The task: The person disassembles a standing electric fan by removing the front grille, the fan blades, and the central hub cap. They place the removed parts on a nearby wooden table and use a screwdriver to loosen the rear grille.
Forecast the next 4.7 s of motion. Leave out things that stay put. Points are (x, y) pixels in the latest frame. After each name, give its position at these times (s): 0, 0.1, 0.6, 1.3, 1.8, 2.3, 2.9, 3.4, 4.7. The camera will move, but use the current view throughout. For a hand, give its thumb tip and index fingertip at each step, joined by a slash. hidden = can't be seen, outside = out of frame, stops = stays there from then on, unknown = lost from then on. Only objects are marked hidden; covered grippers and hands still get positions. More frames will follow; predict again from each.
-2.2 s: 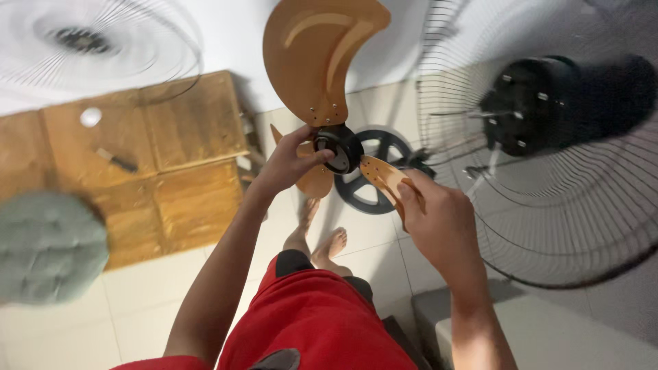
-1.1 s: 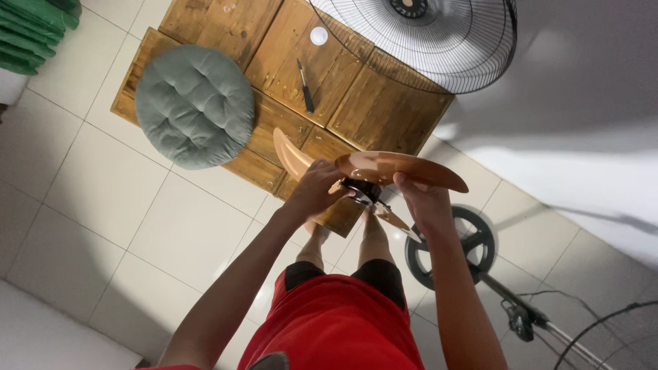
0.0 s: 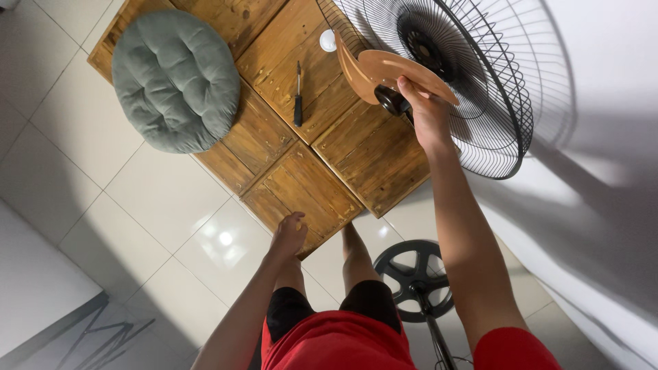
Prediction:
black-handled screwdriver: (298, 97) (298, 97) (298, 97) (298, 95) (318, 123) (362, 157) stops
black standing fan with rear grille: (430, 317) (430, 317) (430, 317) (430, 317) (430, 317) (430, 317) (430, 317) (430, 317) outside
left hand: (305, 223)/(303, 213) (307, 225)/(304, 217) (308, 218)/(306, 210) (275, 239)/(275, 235) (252, 246)/(253, 242) (252, 237)/(252, 231) (254, 253)/(256, 243) (256, 236)/(260, 226) outside
right hand: (403, 80)/(404, 74) (405, 80)/(404, 73) (410, 103)/(425, 76) (290, 117)/(313, 118) (311, 140)/(322, 148) (356, 176)/(369, 177) (349, 239)/(367, 228) (315, 353)/(317, 343) outside

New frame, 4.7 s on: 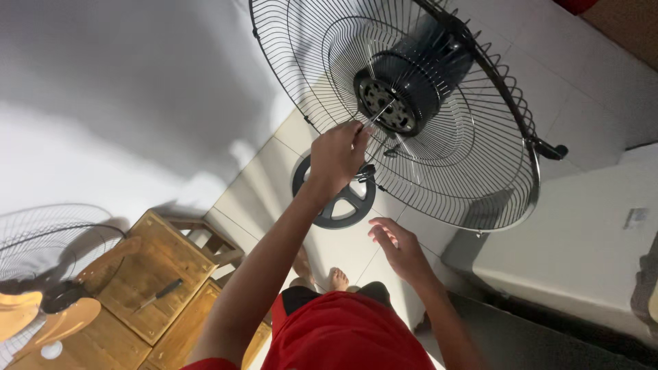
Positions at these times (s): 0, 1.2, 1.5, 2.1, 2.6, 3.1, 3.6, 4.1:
black standing fan with rear grille: (391, 103) (371, 109) (363, 117) (358, 108) (359, 108) (359, 107) (359, 108) (364, 106)
left hand: (370, 128)/(360, 137) (377, 121)/(374, 124) (361, 115)/(368, 144) (377, 124)/(372, 132) (382, 136)/(371, 131) (381, 118)/(376, 126) (374, 120)/(373, 131) (373, 127)/(377, 142)
right hand: (374, 229)/(368, 224) (494, 168)/(493, 159) (492, 163)/(490, 155) (491, 160)/(488, 150) (485, 168)/(484, 158) (483, 169)/(482, 158) (474, 166)/(471, 156) (484, 145)/(474, 135)

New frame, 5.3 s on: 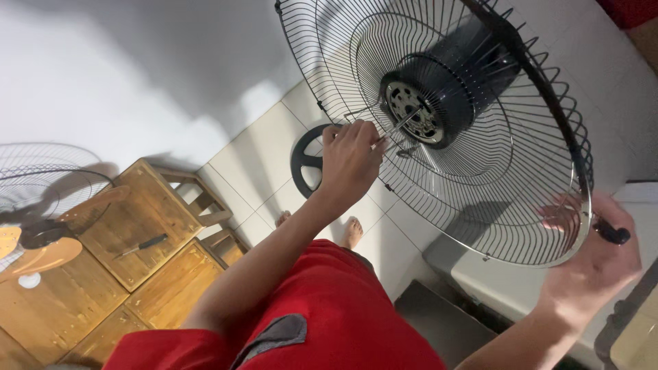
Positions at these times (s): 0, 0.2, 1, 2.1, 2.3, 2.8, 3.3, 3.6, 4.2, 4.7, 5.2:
black standing fan with rear grille: (417, 110) (412, 107) (391, 104) (418, 110) (437, 115) (475, 125) (458, 120) (465, 121) (461, 122) (475, 130) (480, 135)
left hand: (384, 141)/(375, 140) (388, 151)/(372, 136) (378, 142)/(372, 138) (386, 134)/(377, 150) (393, 136)/(381, 149) (406, 144)/(393, 146) (388, 132)/(388, 155) (397, 136)/(390, 147) (388, 136)/(392, 151) (411, 146)/(398, 147) (411, 149)/(400, 147)
right hand: (572, 217)/(586, 201) (589, 241)/(641, 226) (617, 286)/(606, 259) (638, 251)/(614, 228) outside/(647, 183) (551, 119)/(546, 98) (531, 128)/(524, 111) (528, 131)/(522, 115) (507, 129)/(499, 115) (511, 126)/(496, 117) (507, 125)/(498, 125)

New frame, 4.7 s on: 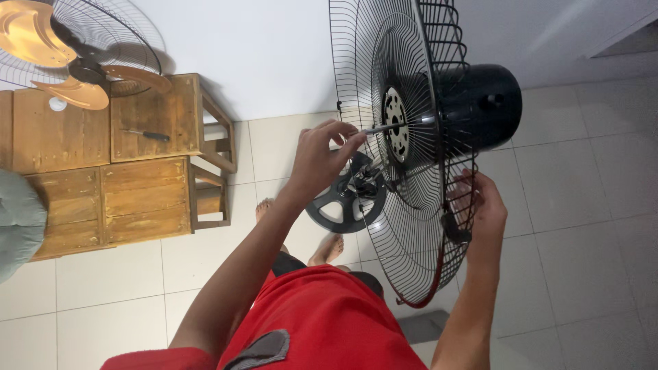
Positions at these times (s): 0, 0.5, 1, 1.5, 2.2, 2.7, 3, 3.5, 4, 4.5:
black standing fan with rear grille: (401, 124) (401, 125) (400, 126) (400, 124) (400, 126) (396, 129) (393, 130) (398, 100) stops
left hand: (362, 136)/(355, 136) (359, 137)/(355, 134) (352, 127)/(353, 141) (363, 146)/(354, 138) (356, 134)/(352, 145) (358, 135)/(356, 141) (360, 144)/(356, 137) (150, 182)/(151, 180) (42, 224)/(44, 207) (102, 223)/(111, 221)
right hand: (471, 188)/(462, 174) (467, 185)/(460, 181) (459, 192)/(459, 180) (458, 189)/(458, 178) (468, 179)/(462, 163) (493, 172)/(496, 157) (468, 272)/(483, 242) (131, 162)/(136, 152) (148, 152)/(154, 145) (158, 148)/(161, 137)

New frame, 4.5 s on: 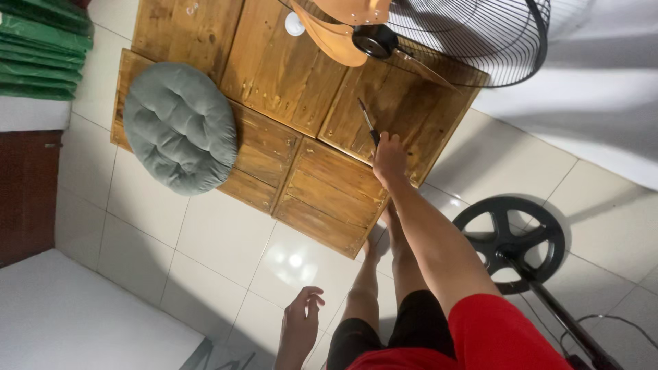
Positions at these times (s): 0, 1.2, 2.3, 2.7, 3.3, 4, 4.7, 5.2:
black-handled screwdriver: (371, 127) outside outside outside outside outside outside outside
black standing fan with rear grille: (560, 313) (560, 313) (560, 313) (560, 313) (560, 313) outside outside outside
left hand: (313, 297)/(319, 290) outside outside outside outside outside outside outside
right hand: (374, 152)/(384, 139) outside outside outside outside outside outside outside

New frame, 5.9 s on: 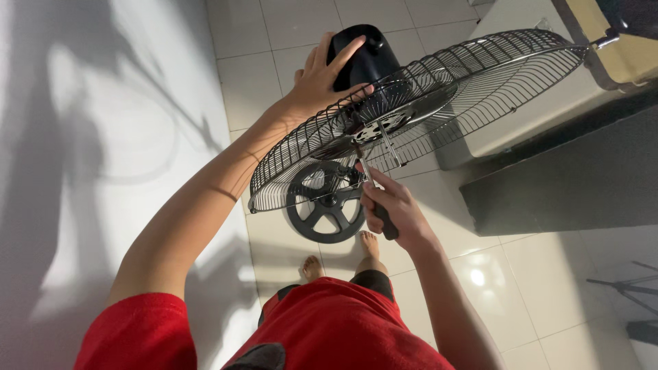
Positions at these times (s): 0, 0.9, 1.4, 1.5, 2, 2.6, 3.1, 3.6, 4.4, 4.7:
right hand: (368, 185)/(358, 168) (363, 188)/(371, 159) (393, 186)/(374, 168) (391, 191)/(371, 170) (381, 200)/(367, 190) (378, 201)/(365, 190) (391, 192)/(368, 187) (384, 191)/(372, 202) (397, 187)/(385, 195) (390, 189)/(380, 203)

